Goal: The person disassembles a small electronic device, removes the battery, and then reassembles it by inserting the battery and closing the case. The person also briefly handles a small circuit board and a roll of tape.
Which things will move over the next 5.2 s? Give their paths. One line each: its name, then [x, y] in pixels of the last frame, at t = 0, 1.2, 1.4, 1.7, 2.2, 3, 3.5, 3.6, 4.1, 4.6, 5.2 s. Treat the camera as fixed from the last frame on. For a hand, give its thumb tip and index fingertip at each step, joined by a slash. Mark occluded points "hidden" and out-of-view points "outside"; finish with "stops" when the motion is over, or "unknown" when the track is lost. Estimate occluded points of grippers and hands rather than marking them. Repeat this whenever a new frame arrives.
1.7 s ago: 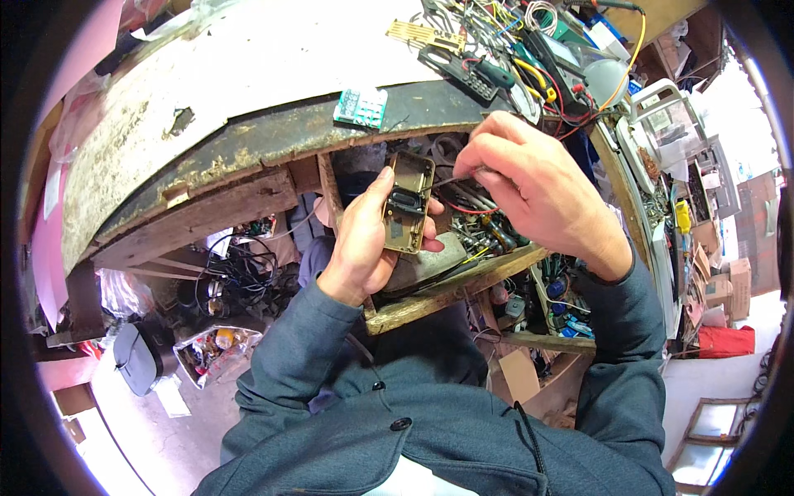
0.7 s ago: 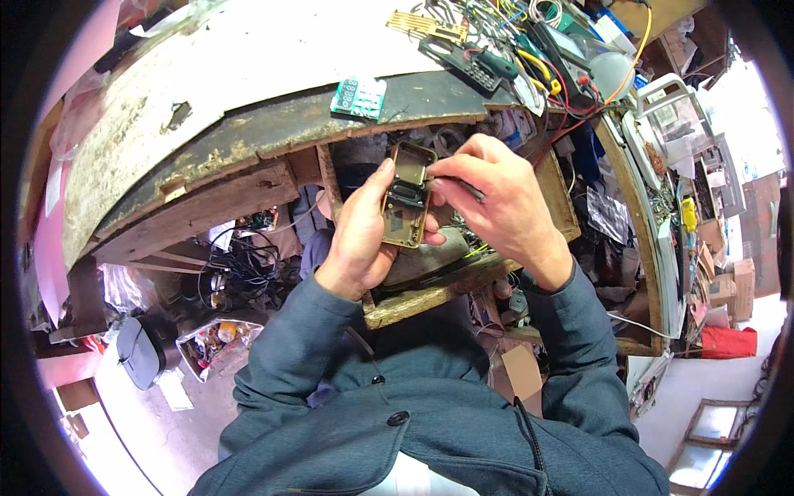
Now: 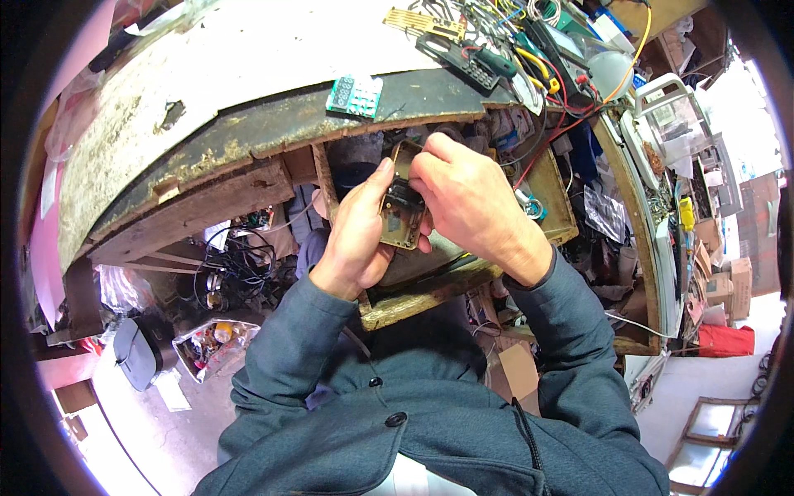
small black oval component: [401, 192] [414, 191] [414, 192] [415, 192] [411, 189] [420, 189] [406, 189] [404, 189] [407, 195] [405, 192] [440, 166]
small black plastic bracket: [402, 200] [368, 27] [346, 38] [346, 37] [351, 23] [394, 26] [395, 40] stops
left hand: [383, 161]/[420, 184] [391, 161]/[430, 174] [393, 163]/[428, 178] [395, 162]/[429, 177] [388, 159]/[428, 174] [409, 179]/[427, 173] [397, 175]/[424, 170] [381, 165]/[418, 172] stops
right hand: [423, 184]/[428, 179] [377, 20]/[383, 15] [357, 40]/[362, 34] [363, 35]/[359, 20] [356, 30]/[350, 6] [398, 25]/[402, 22] [427, 159]/[429, 146] [422, 185]/[422, 168] [421, 191]/[423, 179] [421, 190]/[424, 180] [451, 166]/[452, 162]

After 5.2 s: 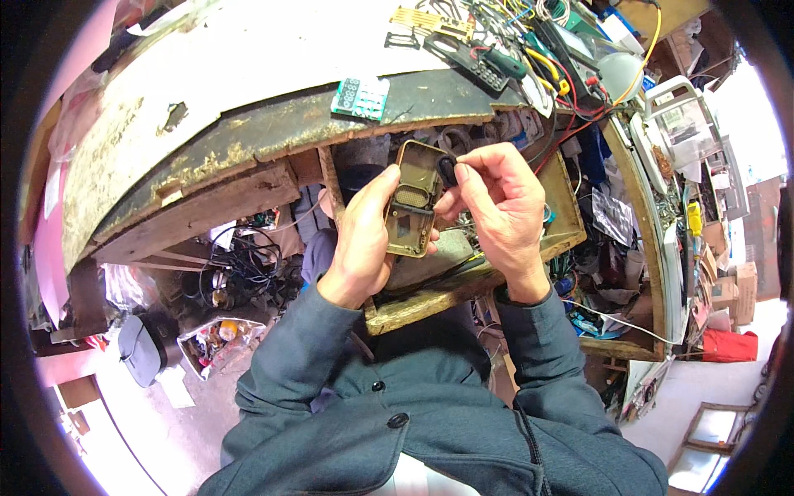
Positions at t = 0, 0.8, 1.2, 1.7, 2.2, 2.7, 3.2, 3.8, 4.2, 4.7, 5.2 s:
gold plastic device casing: [414, 198] [422, 206] [421, 207] [426, 209] [430, 212] [436, 212] [439, 211] stops
small black oval component: [448, 170] [450, 180] [438, 184] [454, 116] hidden hidden hidden hidden hidden hidden [413, 53]
left hand: [387, 169]/[425, 176] [416, 177]/[436, 183] [426, 188]/[436, 195] [427, 185]/[446, 192] [435, 206]/[435, 154] [439, 203]/[435, 159] [439, 204]/[438, 159] [441, 206]/[441, 160] stops
right hand: [460, 170]/[460, 166] [462, 191]/[465, 181] [461, 192]/[459, 183] [476, 124]/[474, 108] [428, 39]/[426, 31] [383, 30]/[383, 30] [368, 34]/[373, 30] [357, 40]/[360, 29] [351, 43]/[348, 40] [337, 37]/[340, 29] [346, 32]/[352, 26]

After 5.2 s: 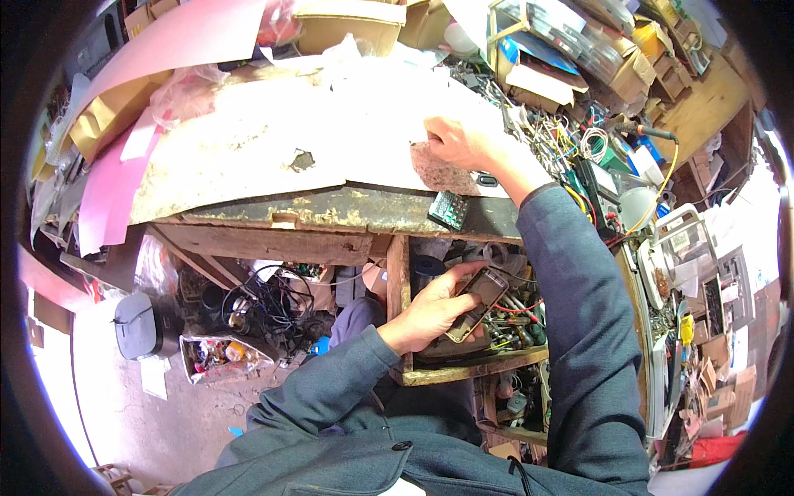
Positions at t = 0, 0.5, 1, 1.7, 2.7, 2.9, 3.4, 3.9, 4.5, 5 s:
gold plastic device casing: [476, 304] [476, 305] [474, 305] [459, 305] [474, 319] [475, 317] [476, 310] [462, 314] [458, 321] [457, 321]
left hand: [480, 298]/[486, 264] [479, 300]/[486, 266] [478, 301]/[484, 268] [470, 302]/[477, 267] [477, 315]/[488, 282] [480, 312]/[489, 281] [478, 307]/[487, 274] [471, 312]/[480, 277] [467, 319]/[480, 286] [466, 319]/[478, 283]
right hand: [434, 143]/[439, 138] [434, 143]/[436, 139] [453, 133]/[462, 129] [660, 294]/[664, 297] [663, 314]/[668, 314] [592, 239]/[595, 237] [425, 147]/[425, 147] [555, 228]/[562, 225] [665, 344]/[670, 341] [656, 351]/[662, 353]

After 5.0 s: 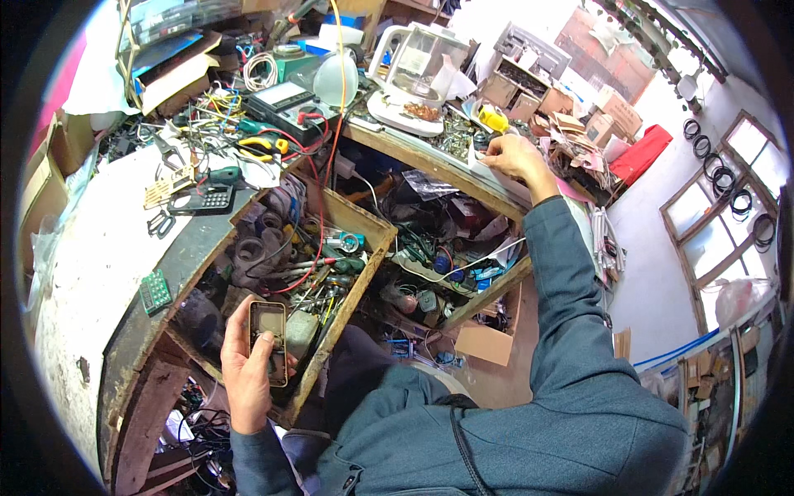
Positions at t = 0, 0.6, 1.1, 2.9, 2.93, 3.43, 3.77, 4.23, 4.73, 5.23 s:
gold plastic device casing: [268, 342] [269, 344] [268, 344] [272, 345] [270, 345] [270, 327] [262, 327] [268, 332] [248, 302] [250, 313]
left hand: [269, 335]/[250, 297] [270, 335]/[252, 297] [270, 336]/[253, 298] [272, 338]/[255, 299] [271, 337]/[255, 299] [263, 322]/[254, 292] [257, 326]/[247, 295] [259, 327]/[257, 305] [237, 318]/[236, 302] [242, 323]/[239, 307]
right hand: [484, 162]/[492, 157] [506, 149]/[500, 144] [505, 150]/[500, 147] [504, 161]/[503, 157] [504, 162]/[503, 156] [403, 192]/[398, 190] [246, 270]/[250, 269] [241, 300]/[243, 302] [241, 261]/[243, 261] [240, 272]/[245, 273]

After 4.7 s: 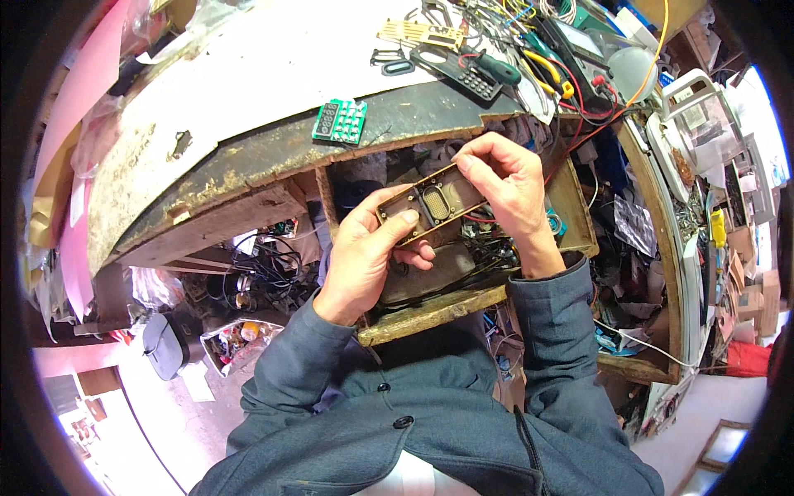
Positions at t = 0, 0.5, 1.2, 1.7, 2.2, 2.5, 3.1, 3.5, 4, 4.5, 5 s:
gold plastic device casing: [433, 203] [428, 215] [428, 215] [426, 201] [443, 191] [471, 169] [498, 156] [501, 152] [517, 136] [492, 166] [465, 205]
black cord strap: hidden hidden hidden hidden hidden [401, 235] [417, 233] [423, 225] [432, 234] [422, 258] [407, 266]
left hand: [412, 210]/[417, 191] [415, 221]/[417, 199] [410, 216]/[419, 203] [431, 234]/[407, 183] [432, 236]/[407, 178] [392, 206]/[416, 195] [411, 229]/[438, 211] [404, 235]/[432, 223] [417, 260]/[445, 222] [435, 254]/[458, 227] [380, 205]/[434, 198]
right hand: [459, 161]/[459, 163] [452, 171]/[455, 176] [454, 167]/[454, 179] [457, 155]/[455, 160] [479, 143]/[478, 148] [511, 131]/[506, 136] [539, 124]/[533, 129] [526, 126]/[518, 133] [541, 118]/[529, 120] [517, 126]/[509, 135] [481, 152]/[479, 159]

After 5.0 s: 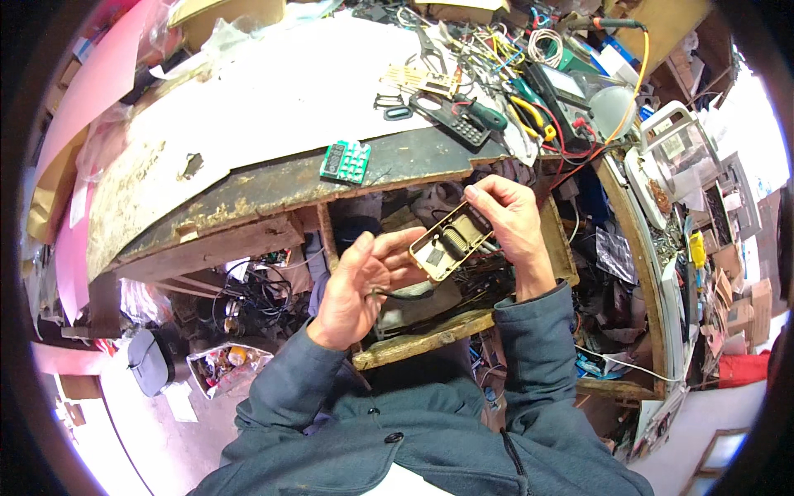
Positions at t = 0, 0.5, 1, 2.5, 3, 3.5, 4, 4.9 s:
gold plastic device casing: [452, 241] [439, 246] [436, 243] [439, 253] [434, 247] stops
small black oval component: [397, 113] [397, 113] [397, 113] [416, 111] [466, 211] [453, 243] [447, 238] [445, 242]
left hand: [376, 238]/[424, 234] [418, 260]/[431, 236] [416, 254]/[426, 228] [423, 255]/[435, 234] [417, 251]/[428, 229] [416, 256]/[427, 231] stops
right hand: [467, 191]/[465, 198] [469, 187]/[473, 192] [433, 133]/[433, 123] [421, 113]/[418, 100] [474, 219]/[471, 204] [464, 247]/[460, 240] [463, 246]/[459, 233] [451, 244]/[455, 233]

